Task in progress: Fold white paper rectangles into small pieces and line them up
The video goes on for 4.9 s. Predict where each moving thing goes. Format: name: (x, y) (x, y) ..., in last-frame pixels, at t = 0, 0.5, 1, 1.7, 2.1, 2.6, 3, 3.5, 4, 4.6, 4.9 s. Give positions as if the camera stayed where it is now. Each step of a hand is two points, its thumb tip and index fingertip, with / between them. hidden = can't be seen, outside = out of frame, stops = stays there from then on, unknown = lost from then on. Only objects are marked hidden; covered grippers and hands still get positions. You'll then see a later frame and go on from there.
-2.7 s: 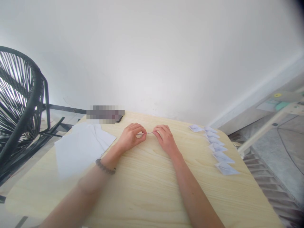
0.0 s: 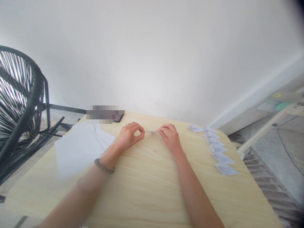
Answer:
left hand: (143, 133)/(143, 133) (144, 135)/(146, 131) (145, 136)/(146, 131) (149, 136)/(145, 141) (147, 134)/(144, 139) (148, 135)/(146, 138) (148, 134)/(148, 138) (148, 135)/(148, 138) (148, 134)/(147, 137) (147, 134)/(148, 131) (147, 132)/(148, 130)
right hand: (161, 131)/(158, 131) (159, 135)/(155, 133) (153, 137)/(154, 132) (155, 136)/(153, 139) (156, 134)/(153, 136) (156, 134)/(155, 134) (156, 134)/(156, 134) (156, 135)/(156, 136) (157, 134)/(156, 134) stops

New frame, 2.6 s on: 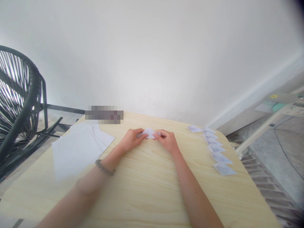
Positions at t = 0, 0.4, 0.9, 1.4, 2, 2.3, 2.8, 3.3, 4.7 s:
left hand: (147, 135)/(145, 139) (147, 135)/(146, 139) (147, 135)/(147, 138) (147, 135)/(146, 138) (146, 134)/(146, 132) (146, 133)/(147, 131) (145, 131)/(146, 132) stops

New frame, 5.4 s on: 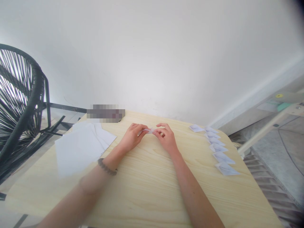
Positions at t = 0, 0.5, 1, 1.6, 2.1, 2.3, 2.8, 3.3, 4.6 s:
folded white paper: (150, 130) (149, 130) (149, 131) (143, 143) (143, 142) (144, 142) (143, 141) (142, 144) (142, 145)
left hand: (148, 132)/(149, 130) (148, 131)/(148, 127) (147, 133)/(148, 128) (149, 133)/(150, 136) (148, 133)/(149, 136) (149, 134)/(150, 137) (148, 132)/(149, 135) (150, 134)/(151, 137) (150, 135)/(150, 139)
right hand: (156, 133)/(154, 133) (157, 132)/(154, 131) (158, 131)/(157, 129) (154, 135)/(152, 135) (155, 135)/(152, 135) (155, 135)/(153, 136) (153, 135)/(152, 136) (153, 137)/(151, 139) (154, 137)/(152, 141)

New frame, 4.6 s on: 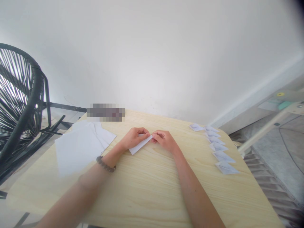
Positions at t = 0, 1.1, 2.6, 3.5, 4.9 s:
folded white paper: (142, 144) (149, 136) (150, 131) stops
left hand: (150, 134)/(150, 138) (147, 134)/(151, 131) (149, 133)/(149, 130) (148, 131)/(148, 131) (148, 132)/(150, 132)
right hand: (154, 136)/(152, 140) (158, 130)/(156, 137) (157, 132)/(156, 132) (156, 132)/(152, 129) (153, 133)/(151, 132)

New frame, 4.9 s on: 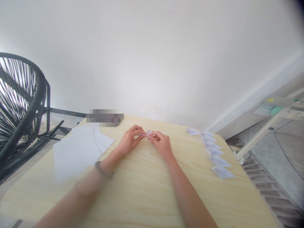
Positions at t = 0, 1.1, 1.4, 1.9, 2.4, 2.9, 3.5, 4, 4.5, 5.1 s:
folded white paper: (146, 135) (149, 129) (149, 129) (148, 131) (144, 136) (140, 142) stops
left hand: (145, 136)/(147, 136) (142, 134)/(142, 127) (141, 132)/(140, 130) (144, 136)/(144, 133) (146, 136)/(146, 134) (145, 136)/(145, 138) stops
right hand: (150, 137)/(148, 136) (159, 131)/(157, 129) (159, 131)/(158, 129) (158, 132)/(157, 130) (152, 136)/(153, 129) (150, 138)/(149, 138) (151, 139)/(148, 138) (152, 141)/(148, 142) (149, 138)/(150, 144) (150, 137)/(150, 145)

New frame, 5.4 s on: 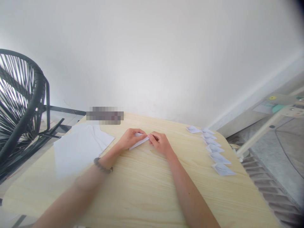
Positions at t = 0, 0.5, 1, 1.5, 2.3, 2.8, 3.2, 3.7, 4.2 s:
folded white paper: (140, 141) (140, 141) (140, 142) (140, 142) (143, 137) (149, 129) (148, 130) (147, 131) (144, 136)
left hand: (147, 135)/(146, 138) (147, 136)/(147, 138) (146, 136)/(146, 138) (146, 136)/(147, 138) (145, 131)/(146, 128) (145, 132)/(147, 135) (145, 132)/(147, 135) (146, 133)/(147, 136) (147, 136)/(146, 140)
right hand: (150, 136)/(150, 142) (150, 137)/(150, 143) (150, 138)/(150, 144) (151, 138)/(150, 145) (154, 134)/(152, 140) (159, 129)/(156, 134) (157, 130)/(154, 133) (156, 131)/(153, 135) (152, 134)/(151, 139)

